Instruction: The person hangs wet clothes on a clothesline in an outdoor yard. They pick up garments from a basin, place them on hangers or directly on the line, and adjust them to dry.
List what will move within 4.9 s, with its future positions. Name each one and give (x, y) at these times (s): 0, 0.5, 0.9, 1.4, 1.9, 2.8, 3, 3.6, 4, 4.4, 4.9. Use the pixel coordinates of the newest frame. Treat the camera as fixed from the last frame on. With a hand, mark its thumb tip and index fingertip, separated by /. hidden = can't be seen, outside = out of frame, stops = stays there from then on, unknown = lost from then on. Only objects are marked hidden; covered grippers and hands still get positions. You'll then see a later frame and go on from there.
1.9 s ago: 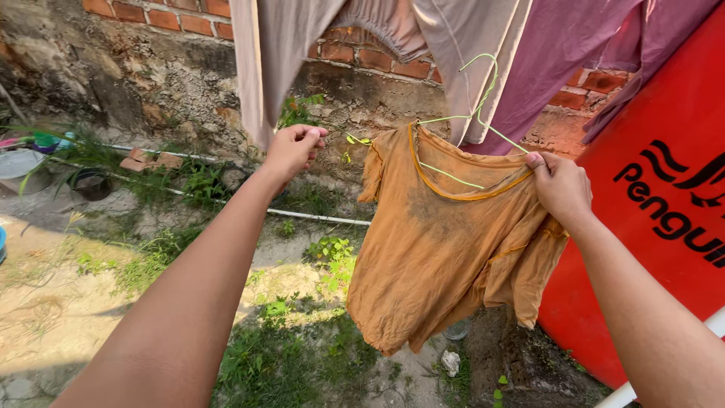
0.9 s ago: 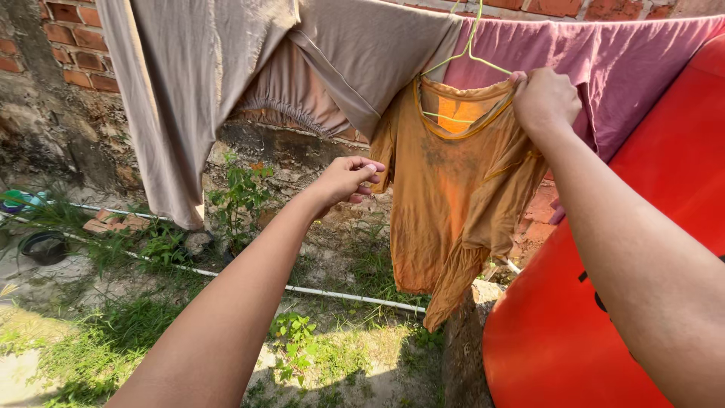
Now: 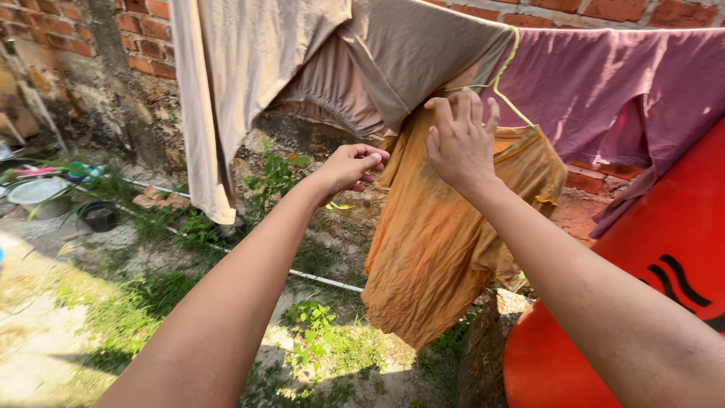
left hand: (377, 158)/(384, 158) (85, 252)/(94, 254) outside unknown
right hand: (433, 131)/(432, 106) (94, 258)/(89, 252) outside unknown

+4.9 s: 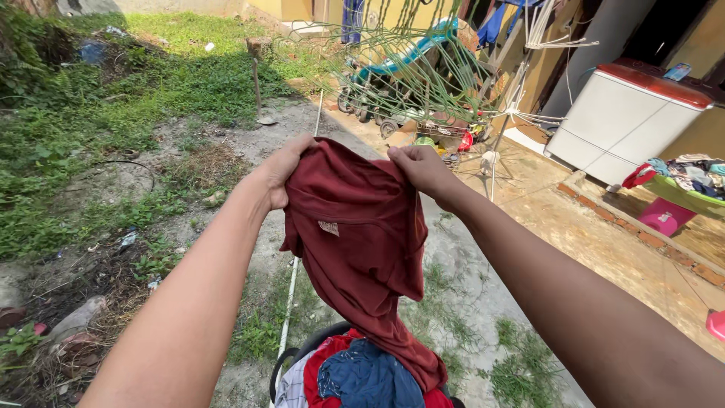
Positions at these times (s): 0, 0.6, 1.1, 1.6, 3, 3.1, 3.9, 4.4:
maroon T-shirt: (357, 238) (288, 238) (293, 254) (294, 251) outside outside outside outside
light green wire hanger: hidden (358, 66) (303, 93) (391, 199) outside outside outside outside
left hand: (319, 146)/(327, 156) (288, 156)/(296, 162) (286, 172)/(285, 169) (324, 179)/(328, 183) outside outside outside outside
right hand: (391, 147)/(389, 165) (378, 85)/(382, 85) (380, 117)/(367, 127) (467, 210)/(451, 218) outside outside outside outside

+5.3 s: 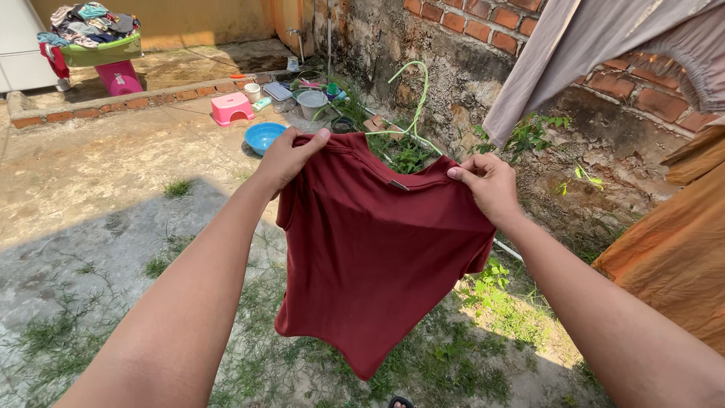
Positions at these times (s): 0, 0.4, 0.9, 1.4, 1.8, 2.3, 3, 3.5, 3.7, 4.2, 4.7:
maroon T-shirt: (374, 244) (395, 203) (437, 158) (522, 121) (583, 78) (550, 120) (510, 119) stops
light green wire hanger: (410, 133) (428, 96) (475, 51) outside outside outside outside hidden hidden hidden hidden
left hand: (314, 136)/(308, 143) (329, 108)/(329, 118) (383, 86)/(364, 76) (544, 61)/(523, 23) (654, 32)/outside (629, 40)/(607, 14) (537, 50)/(512, 29) (340, 126)/(309, 109) (238, 189)/(197, 174) outside outside
right hand: (452, 170)/(457, 174) (483, 150)/(482, 150) (526, 101)/(515, 106) (635, 31)/(620, 41) outside (663, 31)/(646, 45) (557, 33)/outside (371, 99)/(366, 67) (298, 140)/(281, 112) (166, 272)/(128, 264) (112, 364)/(72, 360)

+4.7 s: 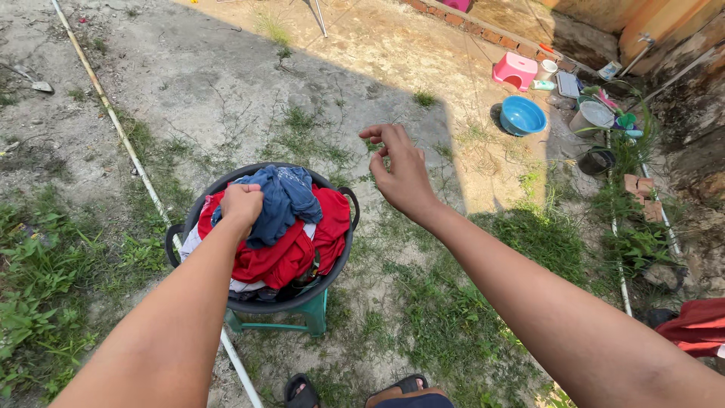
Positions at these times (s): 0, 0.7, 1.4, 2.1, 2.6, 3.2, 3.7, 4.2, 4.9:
blue patterned garment: (278, 202) (260, 190) (421, 154) (581, 171) (669, 188) (691, 223) (634, 222) (662, 208) (447, 174)
left hand: (258, 195)/(261, 192) (291, 87)/(297, 77) (335, 85)/(332, 78) (506, 42)/(530, 52) (555, 66)/(534, 93) (531, 55)/(527, 69) (485, 57)/(470, 59) (517, 23)/(504, 27) (435, 67)/(429, 74)
right hand: (374, 159)/(365, 138) (306, 126)/(315, 105) (534, 89)/(527, 78) (585, 163)/(581, 154) (662, 135)/(655, 119) (615, 159)/(617, 129) (673, 133)/(670, 127) (523, 112)/(509, 100) (440, 57)/(432, 31)

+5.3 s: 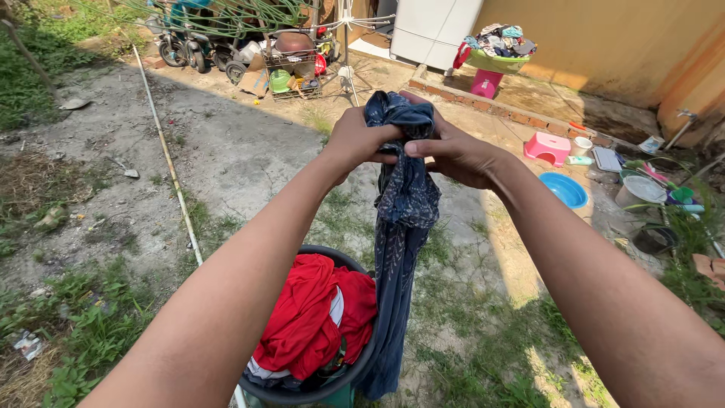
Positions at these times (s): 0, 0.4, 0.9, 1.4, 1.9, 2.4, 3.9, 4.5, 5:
blue patterned garment: (402, 210) (400, 159) (329, 149) (287, 125) (289, 120) (276, 109) (297, 109) (292, 140) (313, 144)
light green wire hanger: hidden hidden hidden outside outside outside (122, 10) (215, 104) (307, 96)
left hand: (401, 131)/(397, 126) (346, 66)/(349, 80) (179, 33)/(180, 37) outside outside outside outside (225, 39)/(221, 42) (310, 72)/(317, 73)
right hand: (407, 154)/(405, 97) (390, 81)/(390, 61) (304, 40)/(289, 42) (254, 30)/(247, 52) (260, 31)/(253, 53) (261, 21)/(254, 43) (298, 23)/(286, 40) (290, 45)/(276, 62) (332, 76)/(319, 73)

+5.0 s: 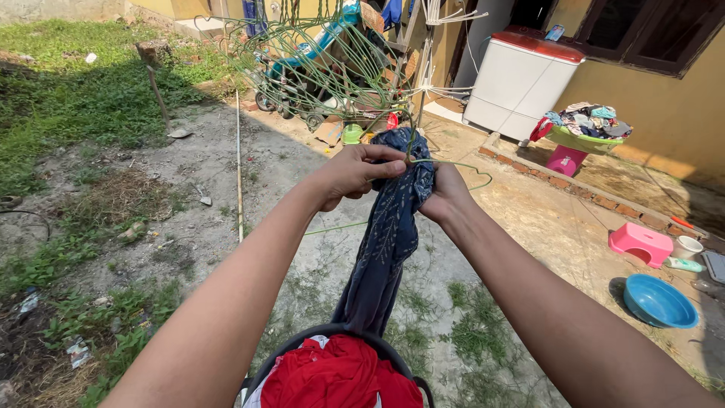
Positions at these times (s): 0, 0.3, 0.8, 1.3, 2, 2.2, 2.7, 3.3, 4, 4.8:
blue patterned garment: (385, 227) (424, 241) (509, 269) (609, 275) (569, 322) (536, 356) (559, 403) (557, 337) (548, 372) (565, 369)
light green wire hanger: (391, 187) (440, 196) (560, 232) (617, 284) (632, 317) (648, 307) (664, 306) (717, 316) (694, 317) (703, 281)
left hand: (399, 165)/(405, 163) (453, 169)/(460, 177) (552, 212)/(552, 220) (703, 166)/(713, 173) (689, 170)/(686, 157) (634, 222)/(618, 220) (592, 329)/(562, 321) (591, 239)/(578, 233) (583, 253)/(562, 252) (565, 259)/(517, 270)
right hand: (418, 160)/(405, 155) (468, 165)/(463, 163) (590, 198)/(577, 217) (656, 257)/(641, 280) outside/(716, 297) outside outside outside outside outside

